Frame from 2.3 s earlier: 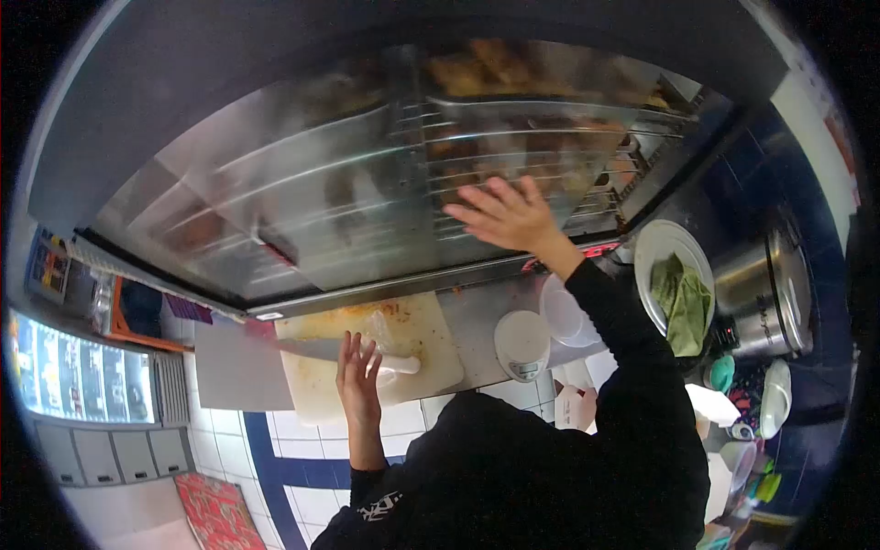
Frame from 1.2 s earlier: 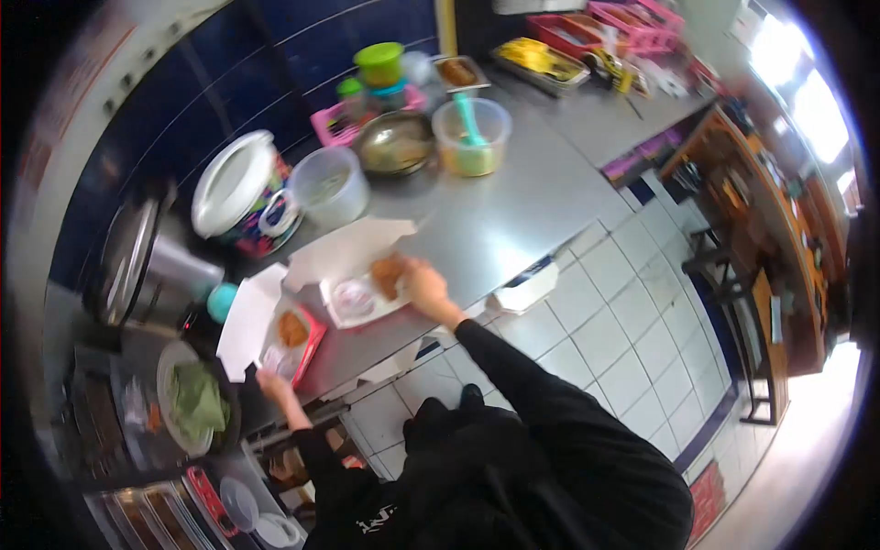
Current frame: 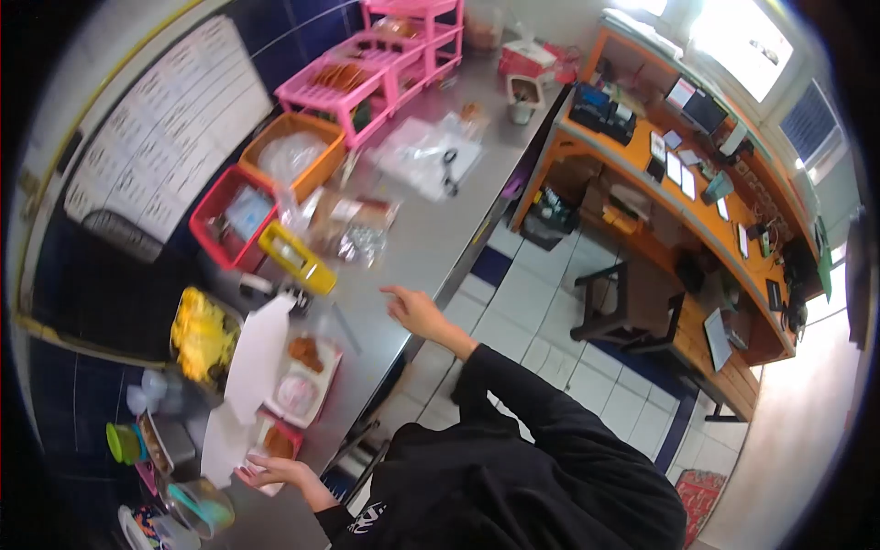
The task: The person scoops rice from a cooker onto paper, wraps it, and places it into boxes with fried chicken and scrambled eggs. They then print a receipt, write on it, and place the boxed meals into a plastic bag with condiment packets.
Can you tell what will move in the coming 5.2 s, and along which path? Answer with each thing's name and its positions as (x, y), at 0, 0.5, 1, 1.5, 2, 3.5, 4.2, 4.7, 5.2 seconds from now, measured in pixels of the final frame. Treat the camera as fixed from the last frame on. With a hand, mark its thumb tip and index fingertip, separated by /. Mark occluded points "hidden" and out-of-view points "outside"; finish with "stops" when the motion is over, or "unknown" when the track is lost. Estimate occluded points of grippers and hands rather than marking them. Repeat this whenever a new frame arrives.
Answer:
white paper receipt: hidden (628, 101) (627, 96) (652, 106) (651, 133) (608, 154) (435, 320) (353, 392) (340, 390)
left hand: (246, 453)/(235, 470) (541, 154)/(537, 145) (626, 135)/(625, 121) (629, 130)/(625, 118) (648, 141)/(634, 127) (619, 158)/(595, 140) (444, 331)/(409, 352) (311, 377)/(309, 379) (313, 382)/(309, 378)
right hand: (392, 305)/(384, 290) (609, 125)/(614, 121) (617, 104)/(624, 93) (645, 122)/(650, 111) (664, 118)/(658, 121) (619, 122)/(608, 123) (447, 313)/(418, 308) (348, 386)/(333, 386) (340, 367)/(324, 368)

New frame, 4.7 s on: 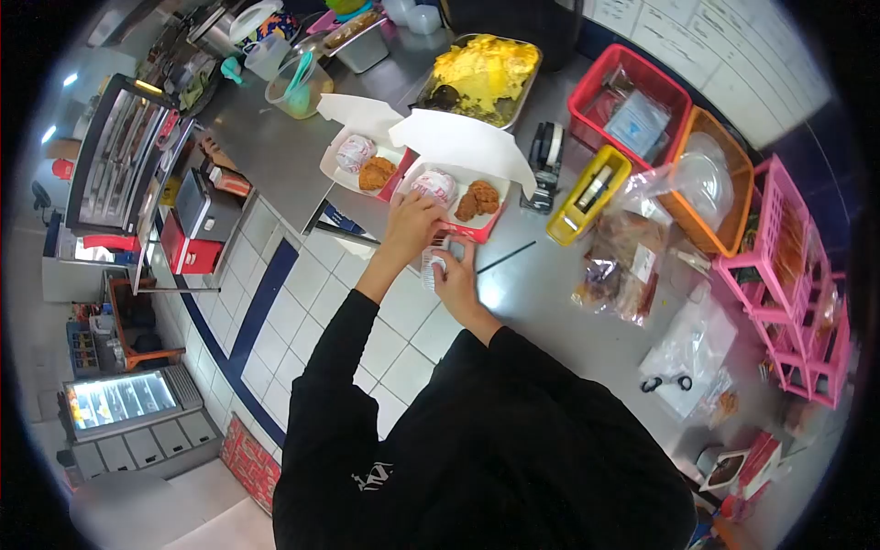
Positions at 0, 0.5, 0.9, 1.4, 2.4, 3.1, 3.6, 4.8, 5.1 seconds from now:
white paper receipt: (435, 264) (437, 250) stops
orange sauce packet: hidden hidden hidden hidden hidden (502, 208) hidden (450, 164) (450, 164)
orange sauce packet: hidden hidden hidden hidden hidden (500, 188) (400, 155) (358, 139) (358, 139)
clear packet of green condiment: hidden hidden hidden hidden hidden hidden hidden (635, 56) (434, 168)
clear packet of green condiment: hidden hidden hidden hidden hidden hidden hidden (615, 35) (387, 156)
left hand: (444, 224)/(442, 222) (441, 224)/(446, 219) (373, 193)/(372, 178) (424, 296)/(434, 296) (474, 303)/(492, 299) (443, 185)/(439, 163) (356, 144)/(352, 131) (333, 135)/(315, 125) (392, 170)/(392, 128)
right hand: (439, 263)/(438, 246) (458, 257)/(456, 239) (770, 362)/(773, 347) (817, 376)/(819, 377) (820, 379)/(821, 380) (507, 162)/(508, 158) (377, 114)/(379, 101) (624, 39)/(623, 31) (409, 136)/(404, 124)

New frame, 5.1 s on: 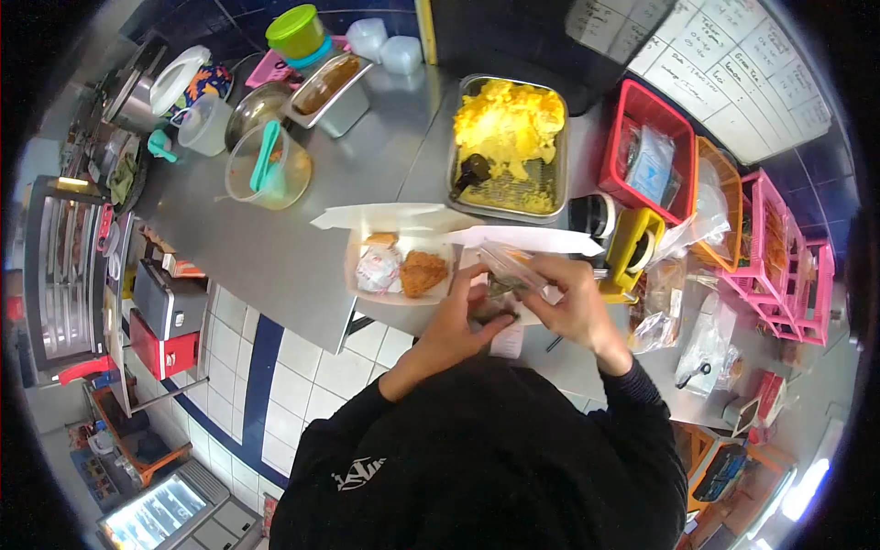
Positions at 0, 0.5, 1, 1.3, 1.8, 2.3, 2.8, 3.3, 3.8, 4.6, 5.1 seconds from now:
black serving scoop: (472, 172) (472, 172) (490, 162) (473, 116) (477, 162) (495, 203) (549, 179) (549, 304) (567, 165) (482, 173) (505, 201)
clear packet of green condiment: (491, 301) (376, 268) (386, 254) stops
left hand: (509, 323)/(487, 265) (380, 255)/(378, 251) (376, 247)/(379, 234) (393, 204)/(382, 167) (462, 152)/(480, 159) (471, 148)/(492, 164) (463, 151)/(488, 161) (476, 151)/(491, 163) (472, 160)/(490, 162) (464, 168)/(482, 164) (459, 162)/(482, 163)
right hand: (532, 289)/(522, 273) (530, 217)/(515, 198) (501, 171)/(500, 170) (498, 139)/(487, 128) (501, 187)/(489, 172) (529, 209)/(518, 205) (578, 183)/(573, 181) (566, 335)/(562, 324) (585, 212)/(587, 190) (511, 199)/(495, 186) (537, 208)/(525, 201)

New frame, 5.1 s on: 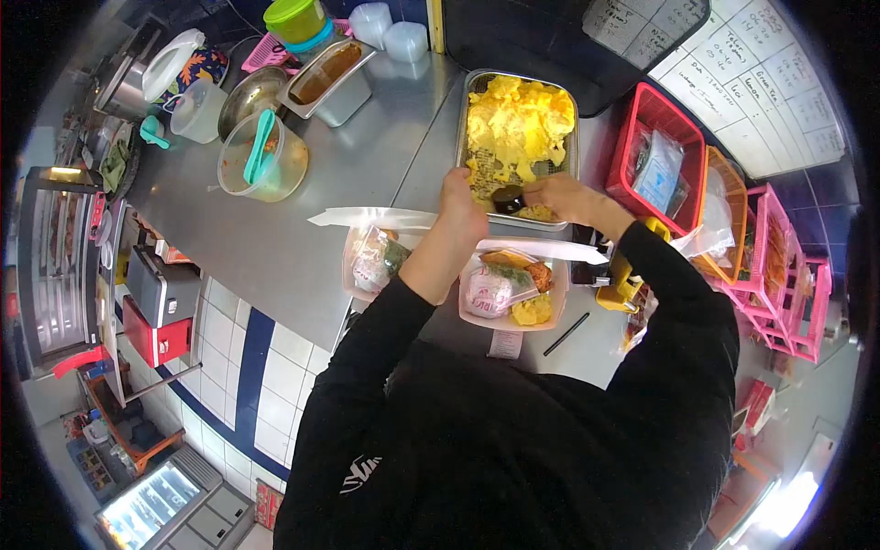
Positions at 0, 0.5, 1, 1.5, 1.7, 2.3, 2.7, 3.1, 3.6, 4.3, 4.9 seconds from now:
black pen: (567, 333) (567, 333) (567, 333) (567, 333) (567, 333) (567, 333) (567, 333) (567, 333) (567, 333) (529, 366) (514, 358)
black serving scoop: (509, 199) (546, 198) (484, 227) (449, 278) (488, 209) (504, 161) stops
black mesh food cover: (567, 41) (567, 41) (567, 41) (567, 41) (567, 41) (576, 20) (514, 132) (506, 134) (503, 161) stops
left hand: (466, 163)/(489, 164) (471, 149)/(496, 149) (346, 256)/(346, 242) (335, 274)/(328, 259) (334, 250)/(325, 231) (480, 291)/(489, 275) (475, 297)/(488, 277) (472, 301)/(490, 278) (487, 362)/(495, 354) (487, 354)/(491, 328) (488, 355)/(489, 330)
right hand: (544, 213)/(532, 205) (576, 202)/(565, 202) (510, 269)/(501, 254) (460, 314)/(450, 301) (490, 280)/(481, 263) outside (510, 245)/(497, 231) (499, 249)/(484, 237) (588, 337)/(603, 327) (519, 358)/(519, 353) (509, 353)/(512, 352)

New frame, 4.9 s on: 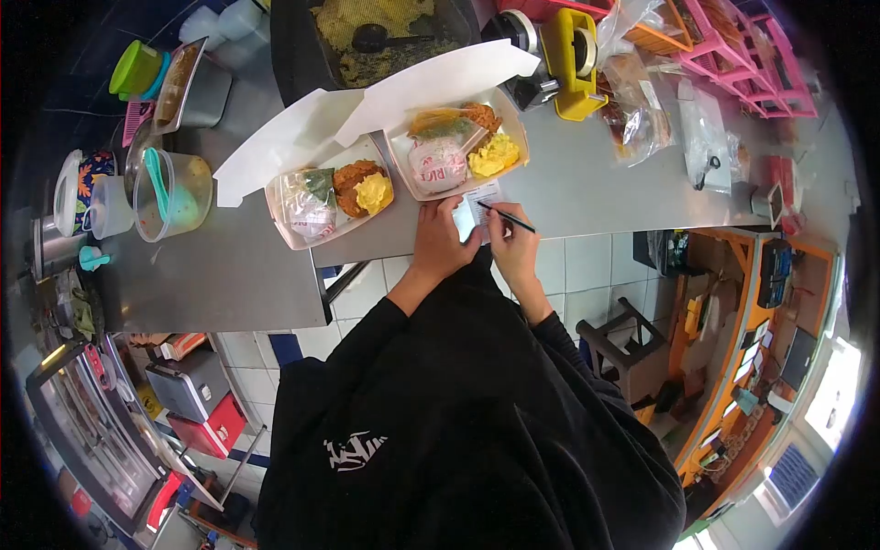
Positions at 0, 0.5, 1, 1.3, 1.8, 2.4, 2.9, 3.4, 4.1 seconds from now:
black pen: (506, 216) (521, 214) (512, 226) (511, 229) (513, 243) (527, 241) (509, 246) (516, 246) (513, 258)
left hand: (477, 229)/(458, 199) (479, 233)/(458, 200) (479, 233)/(459, 200) (482, 236)/(460, 200) (482, 237)/(461, 200) (482, 238)/(462, 201) (483, 238)/(471, 203) (482, 237)/(465, 199) (483, 238)/(475, 208)
right hand: (496, 211)/(499, 208) (504, 210)/(508, 207) (499, 220)/(501, 217) (498, 224)/(500, 222) (497, 237)/(501, 233) (513, 233)/(517, 226) (502, 240)/(503, 229) (511, 240)/(510, 228) (505, 253)/(504, 243)

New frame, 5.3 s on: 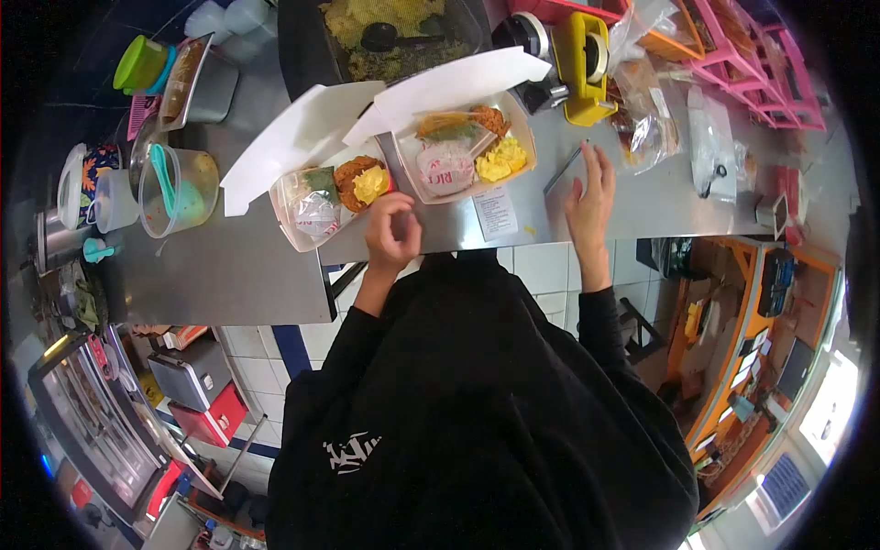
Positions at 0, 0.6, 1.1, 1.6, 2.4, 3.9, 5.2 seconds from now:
red and white chicken meal box: (465, 151) (468, 143) (470, 146) (470, 155) (466, 150) (473, 143) (473, 135)
white paper receipt: (495, 213) (495, 213) (495, 213) (495, 213) (495, 213) (495, 213) (488, 152)
black pen: (565, 166) (604, 94) stops
left hand: (410, 215)/(403, 205) (394, 107)/(390, 93) (406, 163)/(407, 128) (404, 188)/(408, 142) (449, 204)/(452, 126) (491, 184)/(509, 148) (487, 161)/(447, 121)
right hand: (577, 176)/(585, 146) (498, 84)/(493, 79) (532, 127)/(520, 105) (530, 153)/(522, 123) (519, 175)/(471, 123) (512, 168)/(509, 137) (620, 109)/(613, 111)

